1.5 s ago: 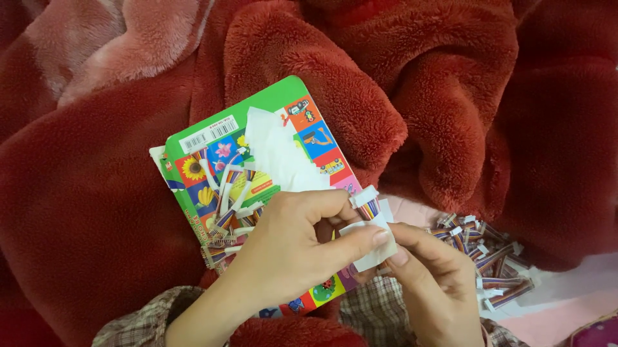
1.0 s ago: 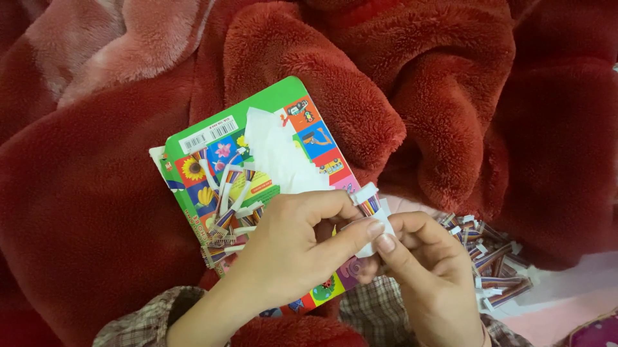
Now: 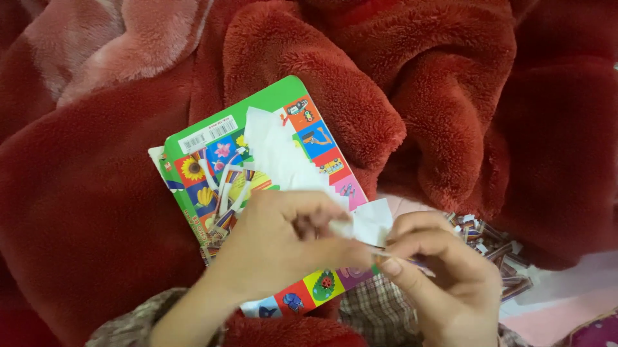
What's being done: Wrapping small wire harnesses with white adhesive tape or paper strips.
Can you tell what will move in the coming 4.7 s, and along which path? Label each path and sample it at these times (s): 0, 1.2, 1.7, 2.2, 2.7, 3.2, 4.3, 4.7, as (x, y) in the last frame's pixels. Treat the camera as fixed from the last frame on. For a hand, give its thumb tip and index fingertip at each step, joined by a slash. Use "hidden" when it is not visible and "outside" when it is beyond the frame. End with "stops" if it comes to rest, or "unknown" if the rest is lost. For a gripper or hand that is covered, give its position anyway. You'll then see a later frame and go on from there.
rainbow wire harness with white connectors: (388, 254) (386, 262) (358, 282) (356, 279) (363, 267) (357, 285) (359, 286) (354, 287)
white tape piece: (377, 251) (375, 266) (358, 282) (359, 279) (362, 265) (355, 285) (359, 286) (353, 287)
left hand: (361, 260)/(351, 236) (359, 280)/(375, 268) (351, 300)/(351, 301) (342, 277)/(339, 276) (350, 273)/(354, 259) (351, 284)/(350, 278) (344, 289)/(348, 281) (344, 288)/(347, 280)
right hand: (385, 270)/(391, 263) (378, 280)/(388, 257) (382, 294)/(374, 298) (370, 305)/(366, 279) (376, 286)/(367, 268) (384, 302)/(367, 292) (379, 299)/(377, 288) (380, 297)/(363, 287)

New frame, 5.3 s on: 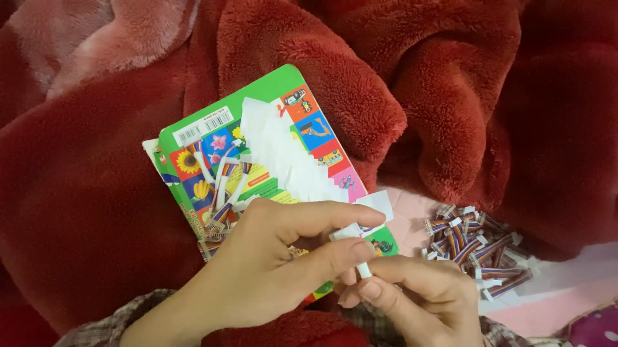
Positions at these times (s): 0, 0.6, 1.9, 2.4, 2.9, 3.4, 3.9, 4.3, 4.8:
rainbow wire harness with white connectors: (362, 265) (284, 232) (298, 249) hidden hidden hidden hidden hidden hidden
rainbow wire harness with white connectors: hidden hidden hidden (387, 244) (345, 268) (415, 235) (473, 209) (445, 224) (383, 223)
white tape piece: (363, 269) (284, 232) (298, 249) hidden hidden hidden hidden hidden hidden
white tape piece: (375, 206) (375, 206) (375, 206) (375, 206) (375, 206) (372, 219) (384, 215) (393, 211) (374, 243)
left hand: (357, 259)/(381, 230) (270, 249)/(255, 250) (264, 226)/(253, 225) (361, 252)/(375, 211) (339, 244)/(357, 198) (371, 272)/(347, 286) (391, 227)/(396, 223) (390, 209)/(384, 200) (382, 242)/(364, 240)
right hand: (368, 289)/(353, 287) (453, 233)/(454, 226) (452, 236)/(449, 223) (403, 276)/(410, 277) (354, 283)/(328, 292) (395, 280)/(376, 288) (471, 233)/(455, 226) (452, 251)/(434, 239) (380, 256)/(374, 227)

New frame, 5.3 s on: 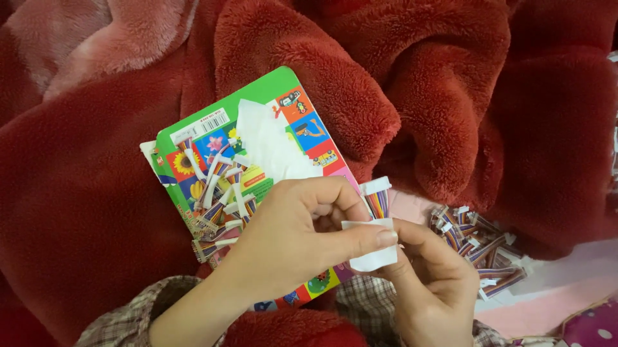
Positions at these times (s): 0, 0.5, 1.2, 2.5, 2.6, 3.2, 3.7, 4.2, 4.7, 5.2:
rainbow wire harness with white connectors: (380, 218) (377, 213) (349, 253) (368, 261) (367, 261) (363, 259) (359, 258) (350, 247) (232, 171) hidden
white tape piece: (371, 245) (365, 233) (352, 241) hidden hidden hidden (359, 246) (351, 249) (239, 188) hidden
left hand: (379, 242)/(364, 243) (381, 239)/(361, 237) (333, 268)/(348, 262) (357, 269)/(354, 252) (353, 261)/(348, 254) (367, 273)/(363, 257) (358, 259)/(359, 259) (344, 221)/(357, 252) (221, 180)/(217, 165) (247, 185)/(246, 175)
right hand: (383, 254)/(379, 228) (389, 246)/(379, 233) (373, 277)/(369, 265) (379, 271)/(373, 261) (377, 271)/(373, 261) (370, 280)/(362, 260) (365, 273)/(339, 279) (347, 277)/(320, 283) (448, 227)/(451, 217) (444, 252)/(448, 245)

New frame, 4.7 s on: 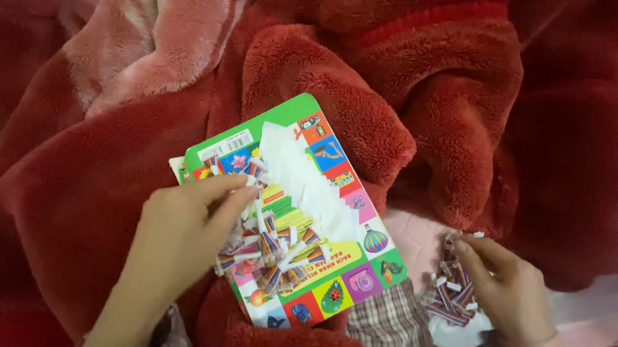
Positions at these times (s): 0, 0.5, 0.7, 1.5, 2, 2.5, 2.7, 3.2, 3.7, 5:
rainbow wire harness with white connectors: hidden hidden (476, 266) (372, 277) (371, 315) (391, 247) (393, 248) (394, 247) (397, 247) (409, 247)
left hand: (246, 201)/(242, 187) (271, 206)/(270, 197) (320, 237)/(320, 229) (383, 268)/(393, 239) (366, 336)/(358, 324) (323, 216)/(319, 214) (329, 215)/(324, 212) (333, 229)/(335, 215) (329, 213)/(322, 208) (350, 237)/(351, 233)
right hand: (461, 253)/(464, 243) (458, 278)/(461, 271) (481, 269)/(480, 260) (385, 292)/(354, 302) (378, 342)/outside (399, 261)/(382, 259) (400, 260)/(382, 259) (401, 260)/(386, 257) (404, 261)/(388, 260) (416, 262)/(400, 259)

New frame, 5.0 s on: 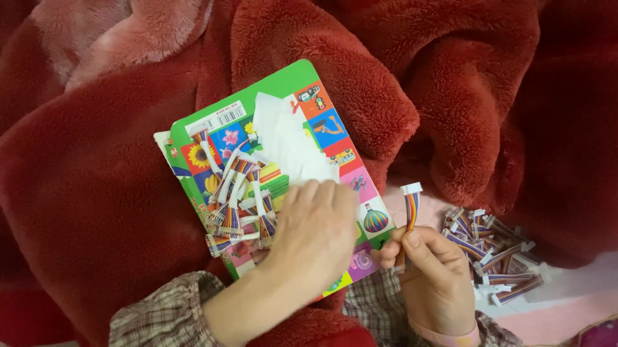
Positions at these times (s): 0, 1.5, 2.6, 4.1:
rainbow wire harness with white connectors: (409, 224) (406, 231) (382, 222) (364, 280)
white tape piece: hidden (366, 241) (365, 228) (360, 280)
left hand: (348, 215)/(348, 210) (342, 245)/(344, 247) (373, 240)/(349, 243) (345, 289)/(343, 284)
right hand: (416, 239)/(400, 236) (413, 252)/(394, 237) (394, 250)/(383, 239) (370, 292)/(362, 284)

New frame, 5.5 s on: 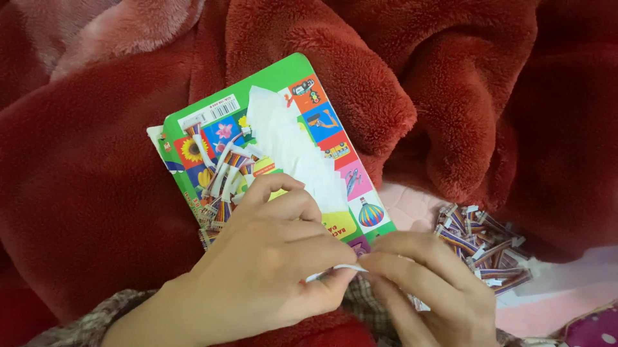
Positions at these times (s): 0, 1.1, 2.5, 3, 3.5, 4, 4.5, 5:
rainbow wire harness with white connectors: (355, 269) (369, 274) (361, 260) (367, 264) (372, 270) (385, 253) (380, 250) (368, 261)
white tape piece: (350, 268) (366, 273) (362, 260) (368, 267) (374, 273) (385, 251) (379, 248) (365, 259)
left hand: (347, 266)/(347, 265) (368, 282)/(356, 276) (364, 278)/(367, 267) (353, 254)/(354, 262) (357, 269)/(351, 266) (349, 256)/(363, 248) (362, 272)/(367, 262) (360, 284)/(359, 255)
right hand: (370, 286)/(363, 268) (374, 284)/(376, 268) (364, 296)/(361, 277) (370, 290)/(357, 281) (376, 293)/(370, 296) (403, 262)/(382, 281) (392, 266)/(386, 272) (381, 289)/(395, 276)

